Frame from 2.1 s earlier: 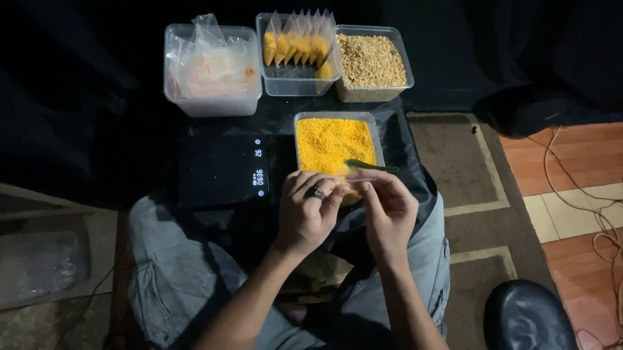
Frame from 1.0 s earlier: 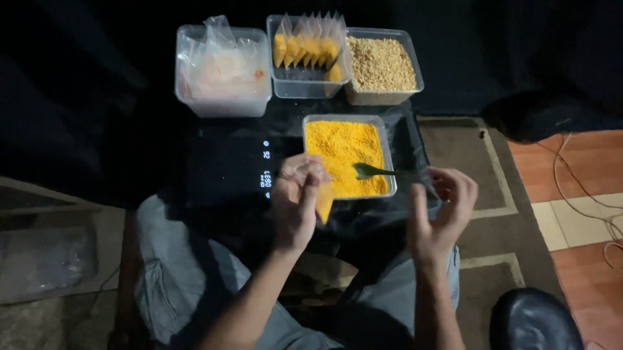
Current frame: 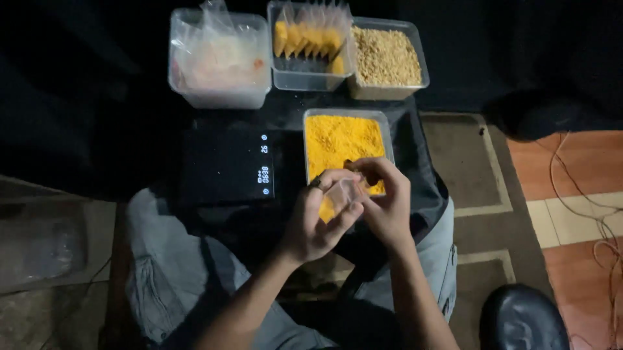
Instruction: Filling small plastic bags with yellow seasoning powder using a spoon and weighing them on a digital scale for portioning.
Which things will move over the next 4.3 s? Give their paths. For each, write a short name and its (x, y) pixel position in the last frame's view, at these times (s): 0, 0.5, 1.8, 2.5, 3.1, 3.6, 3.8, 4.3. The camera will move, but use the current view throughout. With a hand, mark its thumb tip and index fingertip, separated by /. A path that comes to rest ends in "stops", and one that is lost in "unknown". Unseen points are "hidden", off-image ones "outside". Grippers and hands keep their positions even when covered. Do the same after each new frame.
small clear plastic bag of yellow powder: (336, 199) (333, 196) (329, 177) (346, 169) (344, 171) (345, 173) (346, 174) (346, 158)
small green plastic spoon: (364, 169) (376, 168) (411, 158) (389, 157) (372, 176) (409, 157) (382, 160) (380, 176)
left hand: (367, 208)/(365, 184) (358, 205)/(355, 175) (355, 183)/(344, 158) (373, 178)/(360, 146) (364, 180)/(349, 151) (366, 181)/(351, 151) (371, 184)/(354, 149) (368, 158)/(351, 142)
right hand: (344, 182)/(352, 169) (382, 163)/(375, 159) (442, 150)/(425, 153) (410, 155)/(401, 157) (387, 164)/(378, 166) (451, 153)/(435, 154) (425, 156)/(411, 157) (396, 169)/(390, 169)

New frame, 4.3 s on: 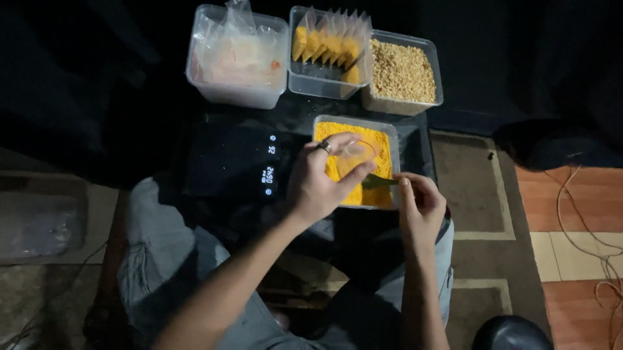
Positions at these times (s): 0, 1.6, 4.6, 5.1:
small clear plastic bag of yellow powder: (352, 159) (336, 143) stops
left hand: (375, 161)/(359, 144) (127, 177)/(104, 156) (204, 189)/(215, 185) (258, 186)/(271, 187)
right hand: (401, 177)/(395, 176) (418, 127)/(452, 83) unknown

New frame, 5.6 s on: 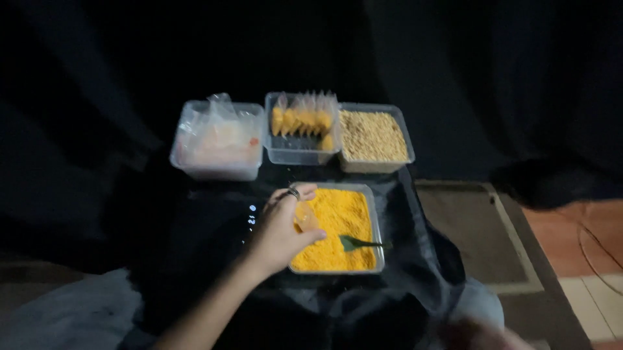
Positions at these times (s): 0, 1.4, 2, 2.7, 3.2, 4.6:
small clear plastic bag of yellow powder: (306, 217) (285, 213) (278, 195) (298, 209) (303, 218) (314, 226)
small green plastic spoon: (363, 243) (329, 231) (312, 244) (341, 235) (367, 213) (371, 210)
left hand: (324, 235)/(314, 186) (282, 183)/(297, 161) (289, 186)/(301, 167) (311, 206)/(310, 185) (319, 223)/(316, 202) (329, 229)/(327, 203)
right hand: (475, 305)/(456, 286) (344, 243)/(327, 237) (322, 261)/(309, 253) (346, 225)/(336, 227) (391, 190)/(375, 200) (393, 194)/(376, 199)

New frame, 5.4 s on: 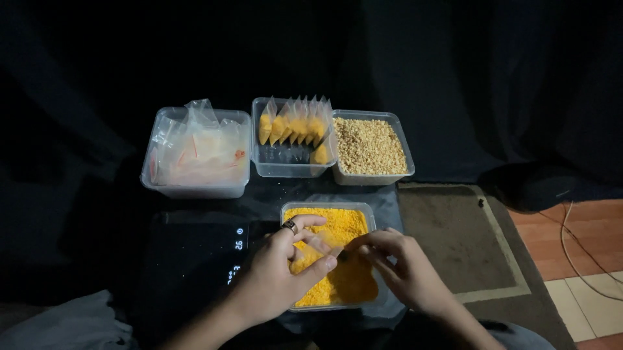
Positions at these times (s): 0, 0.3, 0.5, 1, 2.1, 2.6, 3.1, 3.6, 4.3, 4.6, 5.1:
small clear plastic bag of yellow powder: (313, 253) (314, 254) (313, 256) (318, 256) (317, 254) (305, 245) (306, 245) (311, 254) (304, 240) (300, 242) (316, 253)
small green plastic spoon: (352, 253) (363, 240) (374, 233) (363, 236) (362, 235) (348, 248) (364, 237) (352, 241) (339, 253) (353, 242) (354, 240)
left hand: (333, 258)/(326, 225) (332, 262)/(327, 228) (333, 264)/(327, 228) (338, 265)/(332, 230) (338, 262)/(333, 227) (328, 250)/(320, 221) (324, 249)/(317, 213) (335, 257)/(325, 252) (319, 242)/(312, 209) (319, 248)/(313, 214) (342, 260)/(337, 226)
right hand: (364, 246)/(349, 248) (381, 226)/(364, 230) (400, 216)/(381, 220) (399, 228)/(377, 229) (391, 230)/(368, 229) (369, 241)/(353, 243) (389, 223)/(368, 225) (390, 236)/(365, 232) (346, 251)/(329, 251) (375, 224)/(359, 229) (390, 235)/(364, 234)

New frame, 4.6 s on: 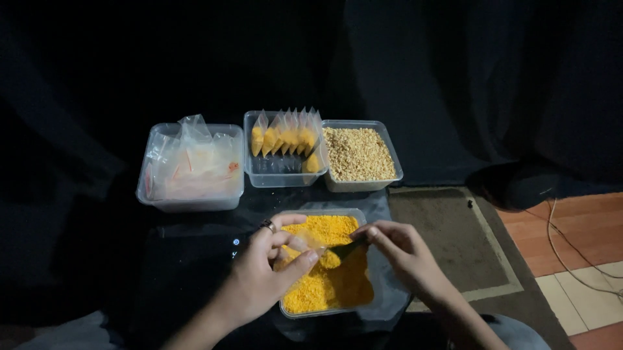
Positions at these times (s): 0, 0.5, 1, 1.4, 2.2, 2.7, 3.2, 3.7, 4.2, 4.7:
small clear plastic bag of yellow powder: (296, 251) (312, 261) (294, 237) (301, 251) (308, 259) (305, 258) (312, 270) (301, 255) (314, 263) (306, 262)
small green plastic spoon: (348, 249) (348, 247) (348, 252) (353, 247) (369, 248) (363, 251) (354, 257) (341, 265) (378, 237) (368, 243)
left hand: (314, 257)/(307, 223) (337, 267)/(331, 234) (311, 242)/(301, 208) (318, 261)/(308, 215) (326, 269)/(319, 223) (324, 268)/(314, 219) (331, 283)/(327, 232) (322, 264)/(310, 217) (331, 276)/(325, 227) (324, 274)/(317, 225)
right hand: (368, 230)/(352, 236) (381, 240)/(357, 241) (367, 243)/(351, 244) (373, 234)/(356, 236) (390, 238)/(378, 242) (385, 233)/(369, 239) (396, 257)/(378, 262) (360, 252)/(344, 257) (411, 223)/(392, 229) (389, 234)/(375, 238)

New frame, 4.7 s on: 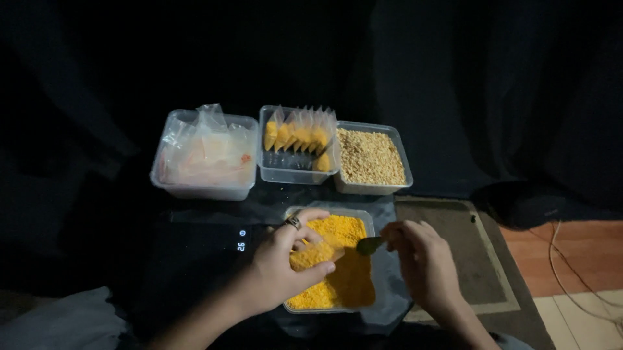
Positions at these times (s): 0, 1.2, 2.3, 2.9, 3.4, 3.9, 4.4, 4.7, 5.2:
small clear plastic bag of yellow powder: (313, 255) (306, 231) (316, 252) (310, 251) (314, 255) (310, 244) (317, 252) (315, 255) (316, 243)
small green plastic spoon: (375, 242) (344, 245) (376, 229) (363, 243) (364, 242) (341, 261) (377, 235) (361, 245) (363, 252)
left hand: (331, 268)/(327, 219) (324, 238)/(311, 185) (335, 265)/(332, 213) (329, 263)/(324, 202) (332, 269)/(327, 201) (327, 255)/(317, 196) (330, 264)/(326, 203) (331, 266)/(333, 208) (331, 255)/(327, 204)
right hand: (397, 235)/(382, 238) (369, 243)/(352, 246) (410, 229)/(392, 230) (388, 231)/(372, 231) (403, 253)/(385, 248) (349, 251)/(339, 256) (407, 223)/(386, 226) (401, 248)/(376, 247) (371, 248)/(367, 251)

